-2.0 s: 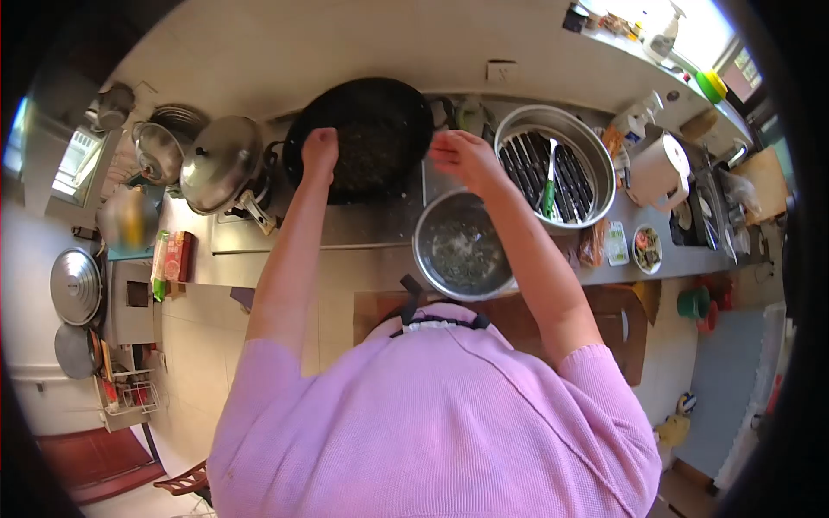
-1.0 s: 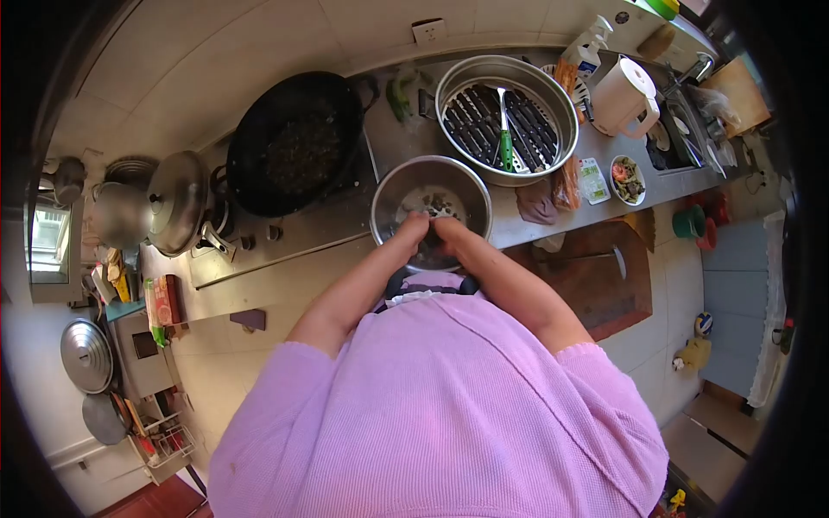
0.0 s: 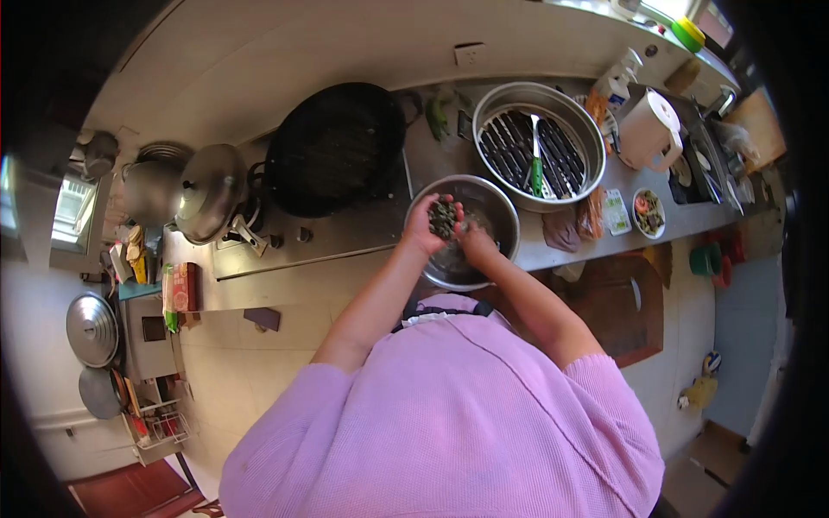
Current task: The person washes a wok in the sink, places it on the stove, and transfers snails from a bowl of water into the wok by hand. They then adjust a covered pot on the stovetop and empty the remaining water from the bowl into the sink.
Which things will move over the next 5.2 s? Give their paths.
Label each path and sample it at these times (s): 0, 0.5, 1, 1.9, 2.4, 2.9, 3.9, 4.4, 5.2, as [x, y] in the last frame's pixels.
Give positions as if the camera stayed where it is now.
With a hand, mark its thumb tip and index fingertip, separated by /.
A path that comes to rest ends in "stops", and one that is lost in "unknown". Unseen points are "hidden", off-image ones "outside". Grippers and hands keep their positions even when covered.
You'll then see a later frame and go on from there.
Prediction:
handful of dark snails: [442, 218] [419, 199] hidden hidden hidden hidden hidden hidden hidden
handful of dark snails: hidden hidden hidden hidden [460, 256] [438, 226] hidden hidden [439, 225]
left hand: [435, 197]/[447, 200] [405, 176]/[416, 174] [311, 146]/[310, 147] [447, 241]/[443, 230] [461, 240]/[461, 247] [434, 207]/[443, 212] [453, 215]/[456, 208] [446, 249]/[446, 244] [433, 210]/[443, 213]
right hand: [466, 247]/[458, 237] [450, 211]/[452, 201] [408, 156]/[406, 153] [473, 226]/[474, 221] [458, 244]/[455, 249] [460, 222]/[462, 209] [472, 234]/[466, 222] [473, 254]/[474, 248] [459, 207]/[458, 205]

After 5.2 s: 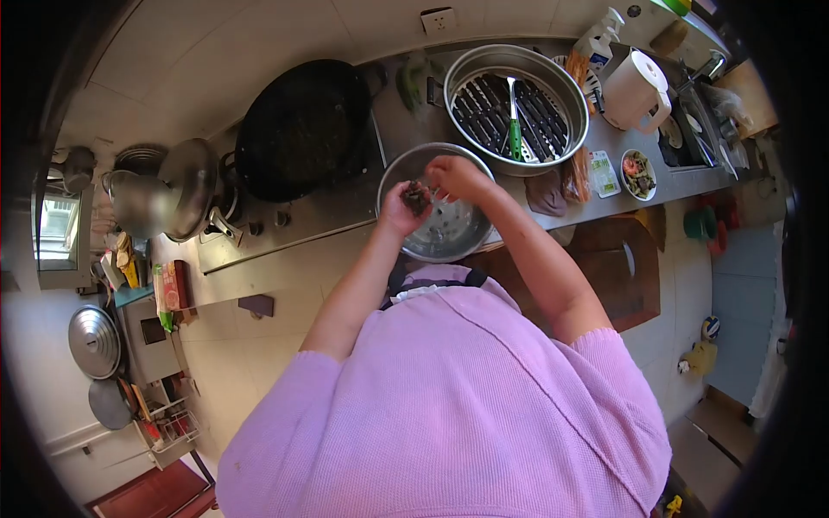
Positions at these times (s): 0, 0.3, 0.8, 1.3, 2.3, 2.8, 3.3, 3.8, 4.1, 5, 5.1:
handful of dark snails: [413, 197] [402, 198] [402, 204] [404, 200] [404, 200] [405, 210] [322, 137] hidden hidden hidden hidden
left hand: [406, 182]/[416, 184] [396, 186]/[405, 188] [395, 188]/[403, 190] [395, 185]/[405, 185] [399, 182]/[406, 184] [401, 189]/[410, 191] [316, 121]/[325, 117] [317, 139]/[315, 121] [317, 141]/[315, 128] [373, 265]/[374, 254] [334, 299]/[339, 293]
right hand: [432, 177]/[431, 175] [430, 191]/[432, 173] [443, 250]/[443, 245] [445, 245]/[439, 240] [425, 248]/[428, 247] [437, 227]/[429, 220] [455, 197]/[454, 191] [456, 220]/[455, 212] [455, 206]/[453, 200] [437, 219]/[413, 223] [430, 213]/[422, 202]

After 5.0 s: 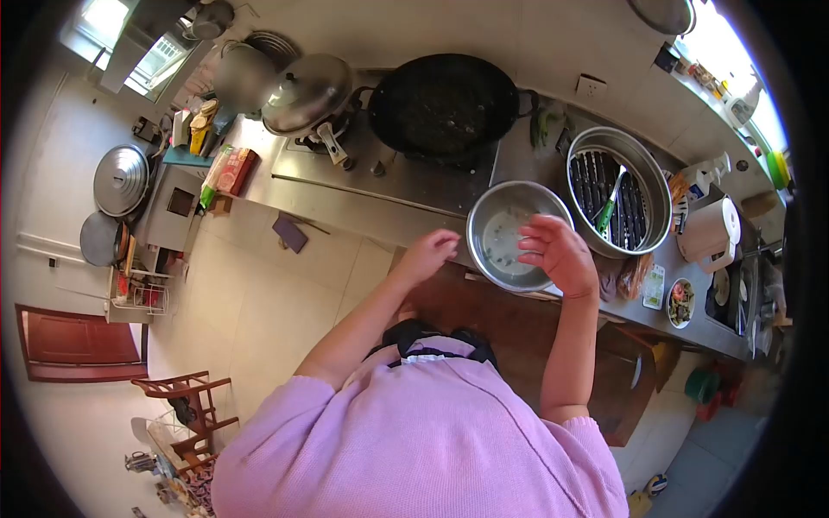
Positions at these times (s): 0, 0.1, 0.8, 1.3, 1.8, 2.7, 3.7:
left hand: [454, 246]/[458, 238] [399, 257]/[405, 255] [249, 312]/[255, 312] [246, 299]/[252, 299] [250, 297]/[256, 296] [254, 303]/[260, 303] [384, 248]/[389, 250]
right hand: [544, 231]/[522, 225] [528, 229]/[526, 217] [376, 165]/[389, 166] [383, 166]/[388, 160] [378, 168]/[379, 160] [378, 165]/[385, 161] [524, 247]/[528, 242]

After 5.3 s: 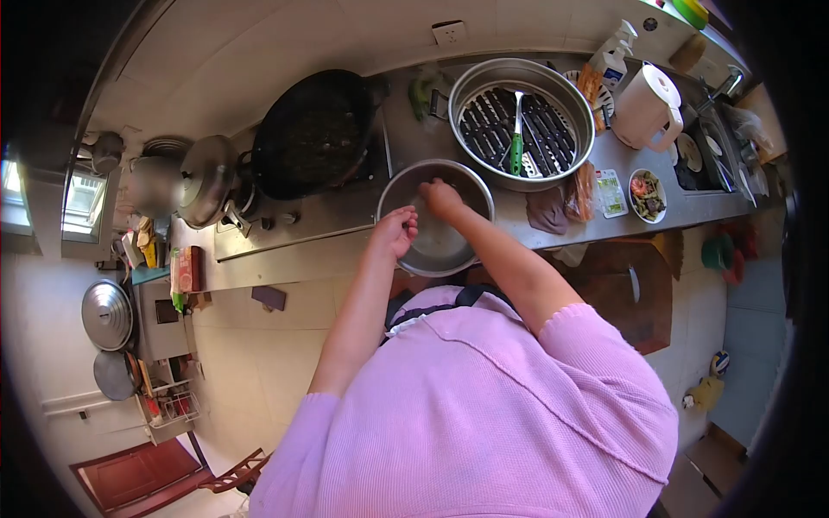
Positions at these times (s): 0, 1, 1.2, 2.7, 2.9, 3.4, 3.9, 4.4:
stainless steel bowl: [435, 218] [435, 218] [435, 218] [606, 361] [641, 369] [712, 304] [736, 187] [729, 148]
left hand: [407, 209]/[411, 208] [346, 153]/[354, 153] [276, 113]/[279, 112] [484, 257]/[474, 234] [537, 297]/[528, 276] [617, 290]/[609, 275] [634, 281]/[624, 273] [684, 303]/[675, 298]
right hand: [429, 198]/[426, 194] [440, 182]/[431, 182] [434, 233]/[433, 218] [602, 408]/[599, 400] [628, 408]/[625, 402] [708, 343]/[705, 339] [747, 219]/[744, 216] [748, 172]/[755, 157]

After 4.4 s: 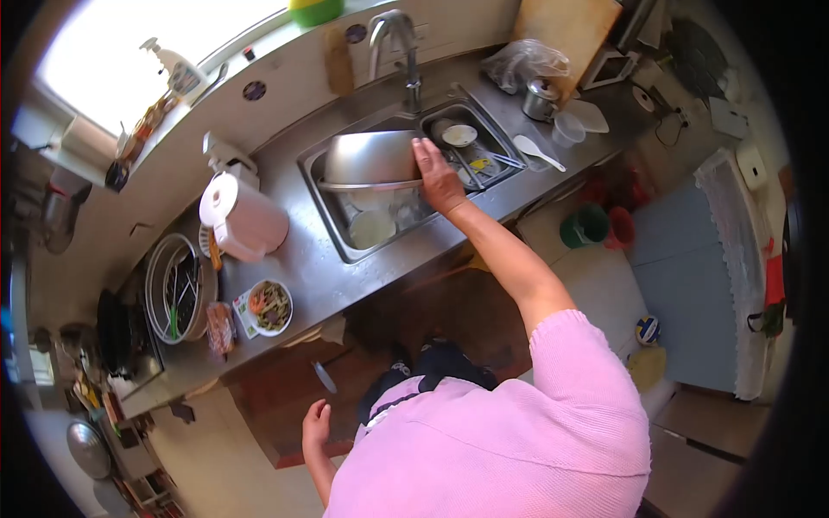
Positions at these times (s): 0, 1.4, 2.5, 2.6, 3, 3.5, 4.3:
stainless steel bowl: [373, 166] [641, 140] hidden hidden hidden hidden hidden
left hand: [328, 407]/[325, 400] [420, 270]/[415, 270] [400, 221]/[397, 221] [383, 222]/[381, 222] [363, 277]/[373, 275] [352, 458]/[353, 448] outside
right hand: [429, 171]/[422, 140] [636, 155]/[632, 156] [566, 161]/[562, 163] [550, 166]/[546, 167] [423, 205]/[418, 209] [368, 211]/[344, 237] [255, 434]/[250, 420]

